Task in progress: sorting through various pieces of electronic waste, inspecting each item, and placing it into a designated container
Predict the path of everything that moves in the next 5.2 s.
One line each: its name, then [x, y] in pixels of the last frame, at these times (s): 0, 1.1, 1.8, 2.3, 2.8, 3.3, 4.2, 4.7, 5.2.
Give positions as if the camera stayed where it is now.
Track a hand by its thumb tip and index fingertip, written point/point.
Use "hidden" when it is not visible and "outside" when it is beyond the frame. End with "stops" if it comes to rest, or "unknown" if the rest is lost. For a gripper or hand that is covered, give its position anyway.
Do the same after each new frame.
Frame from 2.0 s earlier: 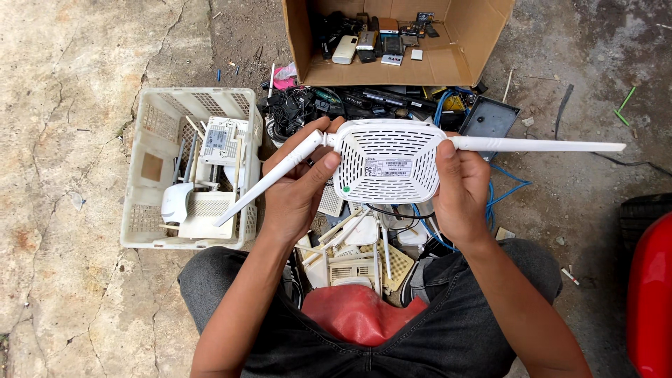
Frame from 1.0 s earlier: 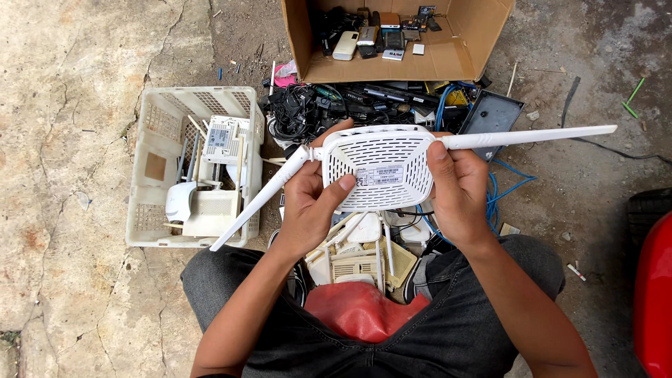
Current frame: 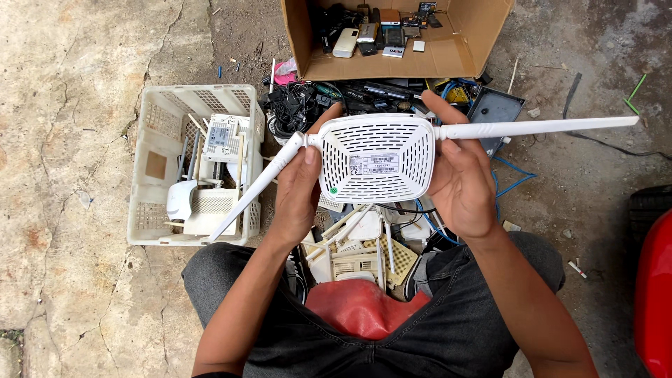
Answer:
white router with two antennas: [376, 159] [389, 142] [369, 166] [360, 163] [359, 158] [357, 146] [324, 136] [332, 140] [337, 145]
left hand: [315, 151]/[338, 109] [332, 139]/[365, 159] [380, 211]/[356, 117] [368, 203]/[357, 128] [372, 187]/[354, 119] [377, 181]/[350, 112] [325, 137]/[316, 97] [333, 137]/[301, 101] [336, 138]/[314, 107]
right hand: [448, 150]/[431, 104] [461, 131]/[456, 117] [406, 147]/[401, 129] [390, 151]/[372, 131] [376, 166]/[370, 128] [366, 179]/[356, 178] [390, 187]/[367, 131] [370, 230]/[372, 130] [354, 231]/[353, 156]

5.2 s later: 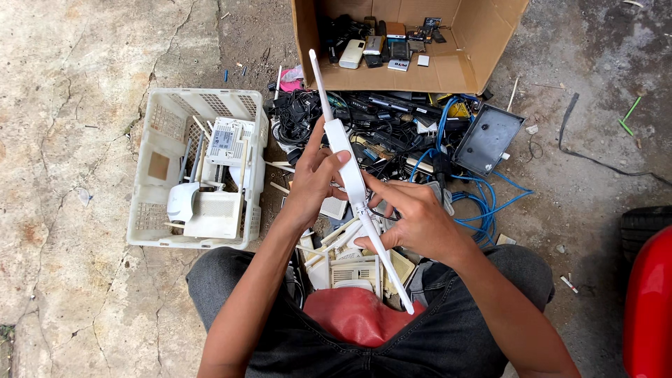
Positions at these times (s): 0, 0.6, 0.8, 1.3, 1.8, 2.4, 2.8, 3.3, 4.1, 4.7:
white router with two antennas: [345, 161] [379, 199] [377, 200] [343, 192] [368, 160] [276, 179] [192, 179] [163, 206] [151, 211] [156, 212]
left hand: [345, 155]/[324, 121] [360, 137]/[390, 162] [355, 139]/[389, 168] [335, 142]/[376, 178] [232, 117]/[333, 130] [225, 200]/[212, 143] [160, 197]/[149, 177] [149, 227]/[140, 223] [164, 235]/[144, 225] [245, 195]/[244, 182]
right hand: [360, 246]/[362, 174] [325, 236]/[303, 223] [328, 229]/[304, 211] [366, 225]/[385, 153] [378, 192]/[413, 130] [313, 192]/[298, 145] [215, 168]/[203, 131] [154, 190]/[148, 166] [177, 198]/[173, 191] [265, 186]/[262, 184]

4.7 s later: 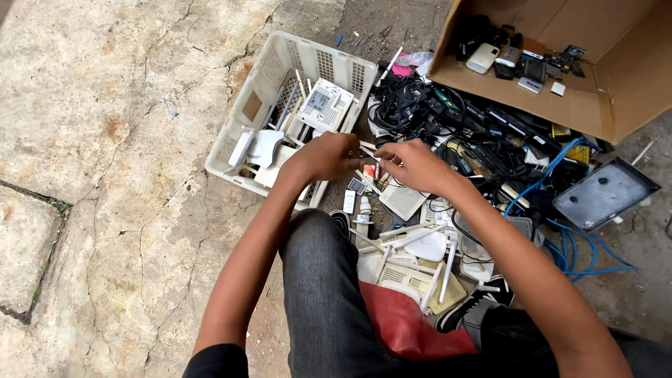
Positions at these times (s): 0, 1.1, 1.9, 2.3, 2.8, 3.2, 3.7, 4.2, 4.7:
black Samsung phone battery: [357, 186] hidden hidden hidden [505, 174] [568, 241] [563, 243] [558, 253] [566, 249]
left hand: [360, 164]/[358, 152] [395, 199]/[393, 192] [360, 202]/[352, 187] [372, 191]/[356, 172] [513, 201]/[510, 183] [560, 265]/[578, 248] [578, 273]/[586, 237] [563, 277]/[576, 228] [562, 280]/[574, 214]
right hand: [383, 162]/[378, 159] [557, 236]/[540, 224] [491, 241]/[478, 226] [500, 230]/[488, 217] [571, 229]/[570, 193] [590, 292]/[609, 231] [566, 273]/[599, 219] [589, 234]/[586, 236] [595, 241]/[592, 223]

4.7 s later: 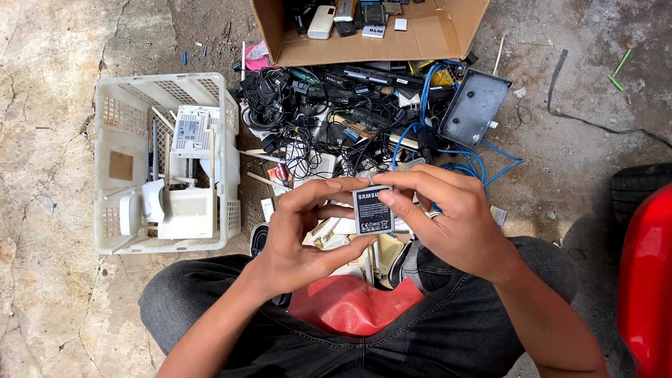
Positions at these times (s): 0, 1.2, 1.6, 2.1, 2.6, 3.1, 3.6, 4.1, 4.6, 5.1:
black Samsung phone battery: [374, 210] [367, 203] [368, 201] [356, 217] [362, 190] [345, 148] [331, 162] [345, 191] [344, 209] [357, 202]
left hand: [370, 244]/[337, 189] [341, 204]/[341, 214] [364, 232]/[354, 160] [370, 245]/[355, 192] [368, 216]/[348, 166] [364, 171]/[334, 117] [362, 187]/[320, 117] [336, 167]/[340, 197] [321, 162]/[347, 220] [326, 184]/[334, 164]
right hand: [384, 196]/[376, 180] [370, 229]/[376, 173] [391, 203]/[396, 180] [378, 241]/[372, 185] [384, 196]/[380, 157] [370, 158]/[367, 124] [374, 166]/[370, 122] [377, 179]/[378, 166] [371, 183]/[372, 172] [396, 172]/[402, 176]

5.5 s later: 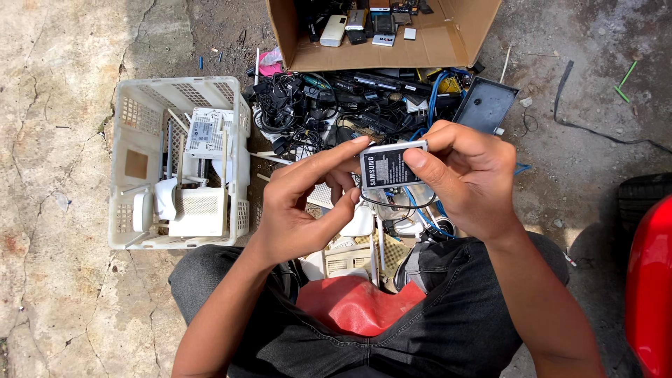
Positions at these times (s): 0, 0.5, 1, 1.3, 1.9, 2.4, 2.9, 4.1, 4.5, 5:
black Samsung phone battery: [394, 165] [368, 143] [333, 99] [334, 94] [376, 50] [381, 33] stops
left hand: [357, 187]/[361, 143] [362, 173]/[342, 129] [326, 115]/[327, 117] [333, 114]/[327, 106] [354, 100]/[359, 98] [356, 94]/[360, 92] [354, 112]/[360, 110] [276, 215]/[273, 214] [282, 213]/[270, 212] [274, 171]/[262, 172]
right hand: [411, 153]/[417, 161] [386, 174]/[386, 111] [338, 96]/[335, 88] [344, 89]/[342, 88] [381, 54]/[382, 57] [383, 56]/[384, 57] [365, 89]/[362, 87] [299, 216]/[299, 218] [284, 201]/[284, 203] [292, 192]/[292, 194]

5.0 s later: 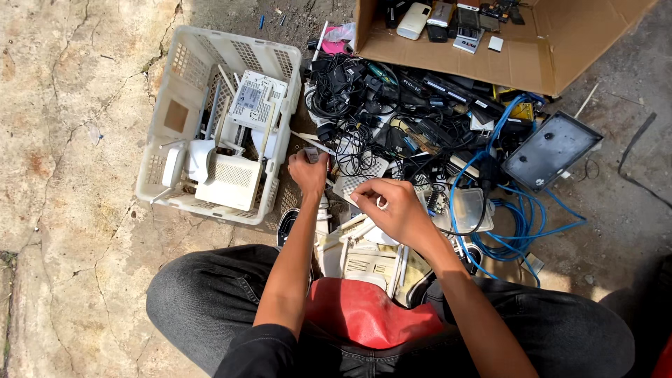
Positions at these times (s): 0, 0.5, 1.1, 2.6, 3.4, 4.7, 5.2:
long silver phone battery: [312, 155] [489, 187] [503, 240] [485, 240] [476, 226] [496, 221] [530, 211]
left hand: [321, 156]/[308, 154] [485, 208]/[484, 160] [485, 259]/[476, 230] [462, 277]/[462, 211] [455, 222]/[442, 254] [465, 194]/[482, 216] [499, 179]/[494, 225]
right hand: [356, 195]/[355, 198] [485, 216]/[519, 194] [555, 219]/[554, 184] [553, 254]/[544, 232] [512, 235]/[518, 231] [531, 232]/[521, 211] [578, 217]/[563, 201]

